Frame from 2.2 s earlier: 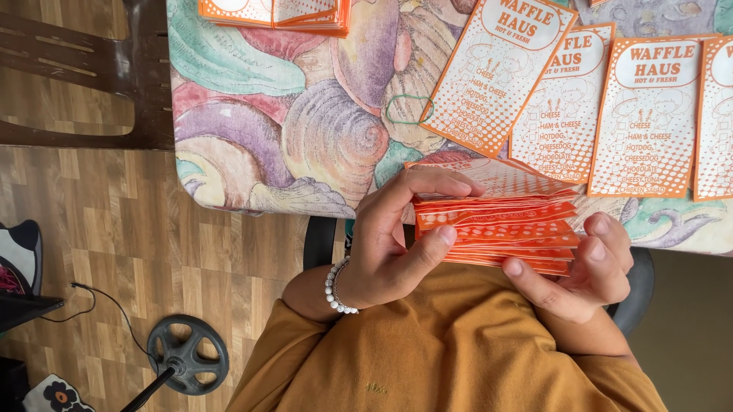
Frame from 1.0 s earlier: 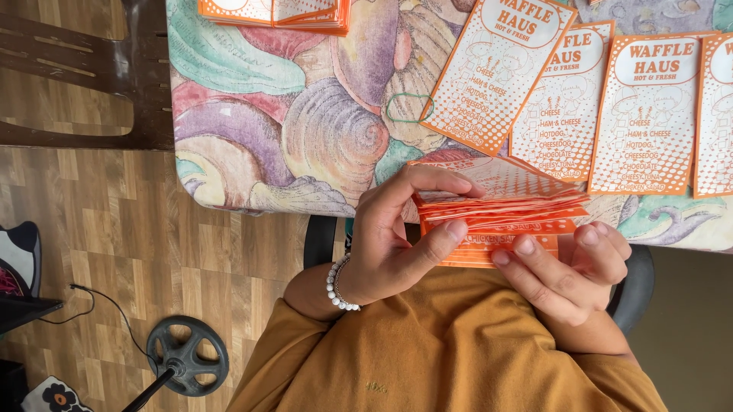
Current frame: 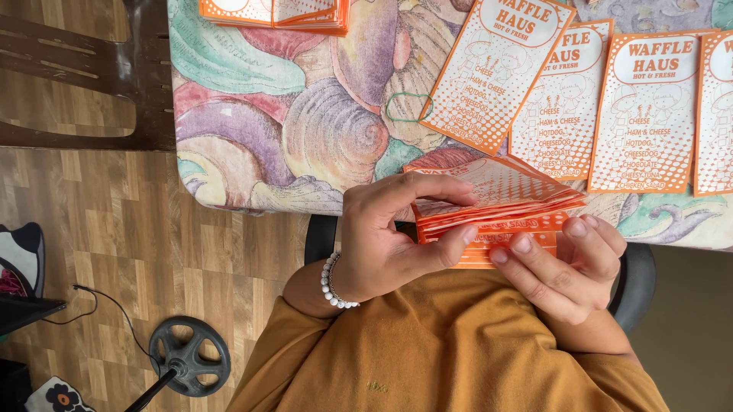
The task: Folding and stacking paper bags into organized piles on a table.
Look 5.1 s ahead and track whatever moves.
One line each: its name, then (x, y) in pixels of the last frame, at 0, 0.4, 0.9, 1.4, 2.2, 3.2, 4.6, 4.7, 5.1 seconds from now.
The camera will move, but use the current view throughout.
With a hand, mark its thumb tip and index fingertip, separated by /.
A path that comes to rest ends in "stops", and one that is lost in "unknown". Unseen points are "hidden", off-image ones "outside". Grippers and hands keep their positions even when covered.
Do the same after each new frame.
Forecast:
stack of orange and white paper bags: (495, 213) (491, 215) (491, 221) (492, 222) (488, 216) (483, 212) (484, 208) (489, 197) (429, 174)
left hand: (471, 225)/(465, 193) (462, 221)/(465, 191) (461, 212)/(460, 182) (462, 223)/(466, 191) (456, 246)/(465, 202) (455, 230)/(466, 199) (449, 263)/(476, 185) (382, 281)/(463, 173) (396, 199)/(352, 147)
right hand: (516, 254)/(498, 256) (507, 253)/(492, 258) (505, 262)/(492, 262) (504, 262)/(493, 259) (500, 272)/(493, 252) (507, 264)/(495, 256) (502, 234)/(685, 247) (500, 210)/(663, 111) (426, 169)/(478, 97)

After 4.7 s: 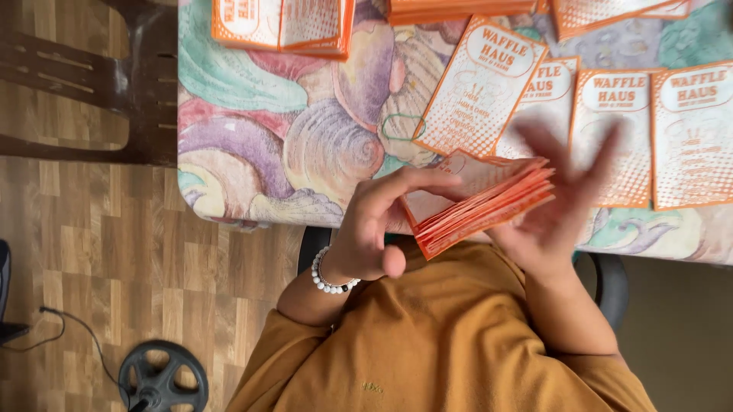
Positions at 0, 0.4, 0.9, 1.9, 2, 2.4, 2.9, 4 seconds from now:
stack of orange and white paper bags: (478, 204) (425, 183) (388, 145) (432, 110) (428, 106) (426, 121) (462, 121) outside
left hand: (390, 270)/(456, 181) (396, 205)/(357, 158) (364, 170)/(354, 151) (356, 78)/(359, 93) (352, 75)/(357, 90) (392, 136)/(321, 50) (402, 187)/(435, 47) outside
right hand: (487, 218)/(620, 133) (421, 180)/(467, 118) (393, 158)/(404, 115) (463, 84)/(478, 66) (489, 47)/(483, 5) (469, 87)/(475, 51) (491, 89)/(493, 60) outside

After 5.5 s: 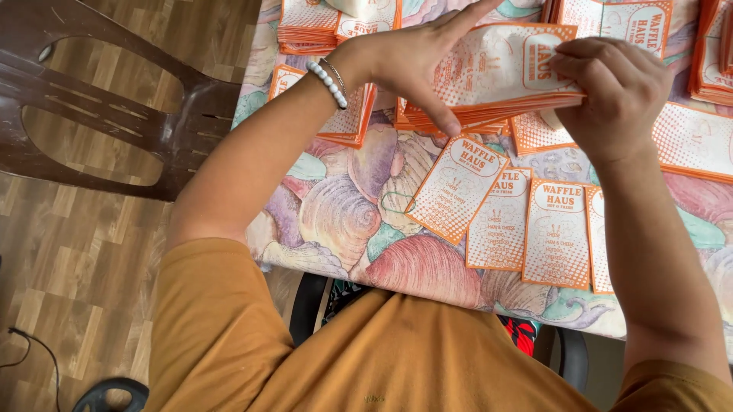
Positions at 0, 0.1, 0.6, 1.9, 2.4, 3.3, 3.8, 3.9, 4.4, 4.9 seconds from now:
stack of orange and white paper bags: (502, 69) (507, 68) (509, 59) (464, 55) (462, 60) (459, 74) (444, 88) (444, 89) (444, 93) (453, 92)
thick pile of orange and white paper bags: (452, 118) (452, 118) (452, 118) (452, 118) (452, 118) (452, 118) (452, 118) (452, 118) (452, 118) (440, 109)
left hand: (452, 138)/outside (454, 133)/(494, 1) (456, 132)/outside (442, 98)/(467, 20) (422, 121)/(459, 15) (418, 115)/(470, 19) (407, 130)/(442, 50) stops
right hand: (560, 56)/(555, 67) (570, 44)/(562, 62) (539, 117)/outside (450, 123)/(460, 1) (467, 82)/(484, 84) (476, 129)/(468, 13) (457, 135)/(440, 34) (457, 136)/(439, 32) (452, 140)/(441, 27) (438, 90)/(453, 73)

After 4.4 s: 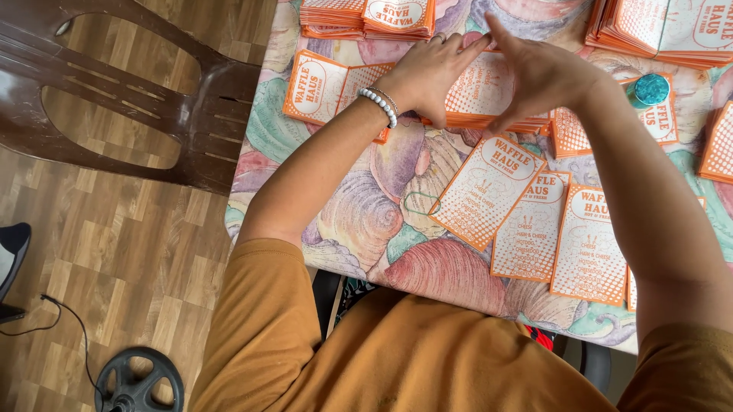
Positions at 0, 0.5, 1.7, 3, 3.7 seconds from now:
stack of orange and white paper bags: (486, 85) (494, 83) (524, 9) (506, 36) (516, 41)
thick pile of orange and white paper bags: (483, 117) (491, 113) (522, 8) (507, 15) (517, 26)
left hand: (438, 126)/(488, 38) (437, 129)/(483, 38) (419, 10)/outside (448, 14)/outside outside
right hand: (491, 139)/(489, 10) (478, 81)/(495, 61) (510, 41)/(532, 12) (511, 71)/(525, 19) (498, 73)/(501, 46)

